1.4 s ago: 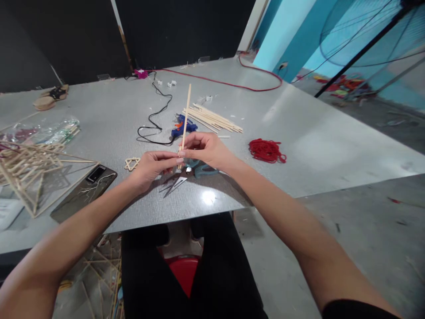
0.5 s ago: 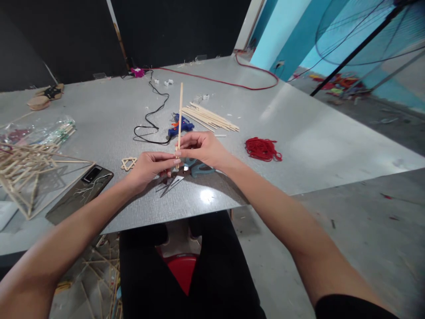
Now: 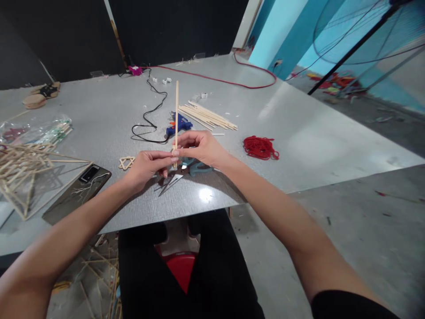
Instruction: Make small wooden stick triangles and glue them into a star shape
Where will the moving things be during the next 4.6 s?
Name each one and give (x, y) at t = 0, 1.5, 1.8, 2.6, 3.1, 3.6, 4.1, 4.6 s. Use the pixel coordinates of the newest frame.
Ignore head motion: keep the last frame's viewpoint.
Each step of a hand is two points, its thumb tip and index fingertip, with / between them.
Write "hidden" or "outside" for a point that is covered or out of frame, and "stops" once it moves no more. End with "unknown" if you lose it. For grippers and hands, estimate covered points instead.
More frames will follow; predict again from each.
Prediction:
right hand: (172, 156)/(173, 146) (172, 152)/(175, 146) (171, 154)/(178, 147) (171, 152)/(177, 144) (171, 155)/(178, 147) (171, 156)/(178, 149) (173, 144)/(178, 144) (173, 143)/(178, 143)

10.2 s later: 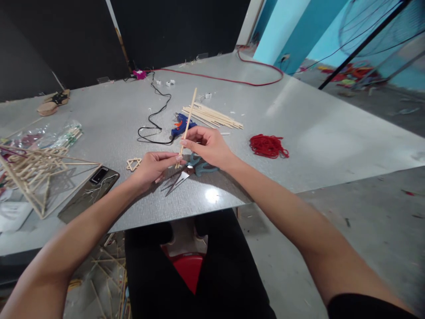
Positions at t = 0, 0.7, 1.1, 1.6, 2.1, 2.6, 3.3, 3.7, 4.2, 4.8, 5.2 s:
left hand: (185, 156)/(184, 158) (184, 156)/(183, 157) (183, 156)/(183, 157) (184, 157)/(185, 158) (184, 157)/(185, 159) (183, 158)/(184, 162) (183, 159)/(185, 164) (185, 166)/(187, 162) stops

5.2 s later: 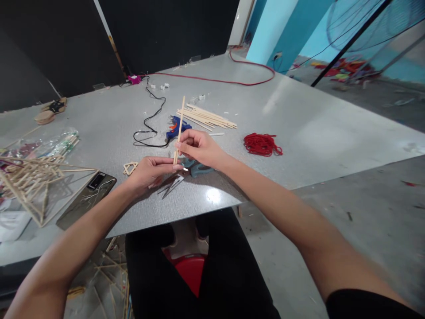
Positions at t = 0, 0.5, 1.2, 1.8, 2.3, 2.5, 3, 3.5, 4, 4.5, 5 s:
long wooden stick with small stick triangle: (180, 129) (180, 129) (181, 129) (180, 128) (150, 118) (147, 119) (126, 110) (156, 122) (160, 123) (181, 145) (182, 142)
scissors with light blue handles: (183, 176) (183, 176) (183, 176) (183, 176) (181, 174) (182, 173) (203, 168) (268, 139) (206, 102) (195, 115) (199, 114)
left hand: (181, 167)/(182, 165) (181, 167)/(182, 166) (181, 167)/(181, 166) (180, 166)/(181, 165) (162, 149)/(164, 149) (161, 148)/(162, 149) (145, 141)/(149, 140) (166, 155)/(167, 153) (169, 156)/(170, 156) (181, 170)/(181, 169) (180, 168)/(180, 168)
right hand: (172, 146)/(181, 146) (172, 147)/(180, 146) (173, 146)/(181, 146) (173, 144)/(179, 145) (198, 160)/(188, 158) (208, 168)/(196, 166) (227, 172)/(229, 170) (248, 168)/(244, 163) (188, 126)/(197, 125) (179, 143)/(188, 140) (180, 142)/(190, 139)

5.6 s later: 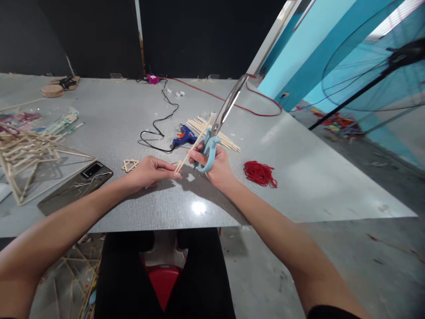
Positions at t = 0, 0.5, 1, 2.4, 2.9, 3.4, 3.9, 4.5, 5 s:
long wooden stick with small stick triangle: (189, 152) (190, 151) (190, 151) (218, 150) (194, 143) (195, 143) (189, 124) (190, 136) (181, 129)
scissors with light blue handles: (216, 129) (213, 132) (212, 132) (190, 162) (189, 158) (189, 157) (193, 157) (204, 137) (201, 140)
left hand: (182, 177)/(179, 176) (181, 178)/(179, 177) (180, 178)/(179, 177) (168, 166)/(171, 162) (161, 156)/(165, 155) (161, 160)/(163, 155) (164, 156)/(165, 152) (178, 167)/(177, 163) (175, 164)/(174, 161)
right hand: (188, 152)/(198, 151) (189, 153)/(196, 152) (188, 153)/(196, 152) (194, 170)/(199, 163) (192, 169)/(199, 164) (191, 171)/(202, 167) (190, 171)/(202, 168) (181, 159)/(186, 156) (175, 157)/(185, 152)

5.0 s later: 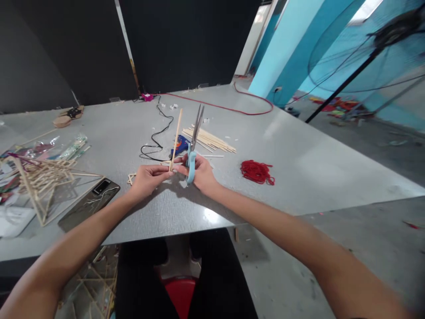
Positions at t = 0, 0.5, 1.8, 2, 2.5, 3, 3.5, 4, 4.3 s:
scissors with light blue handles: (193, 150) (181, 152) (183, 151) stops
left hand: (175, 173)/(174, 170) (168, 174)/(160, 175) (174, 181)/(172, 181) stops
right hand: (173, 167)/(182, 162) (163, 170)/(173, 167) (167, 172)/(176, 168) stops

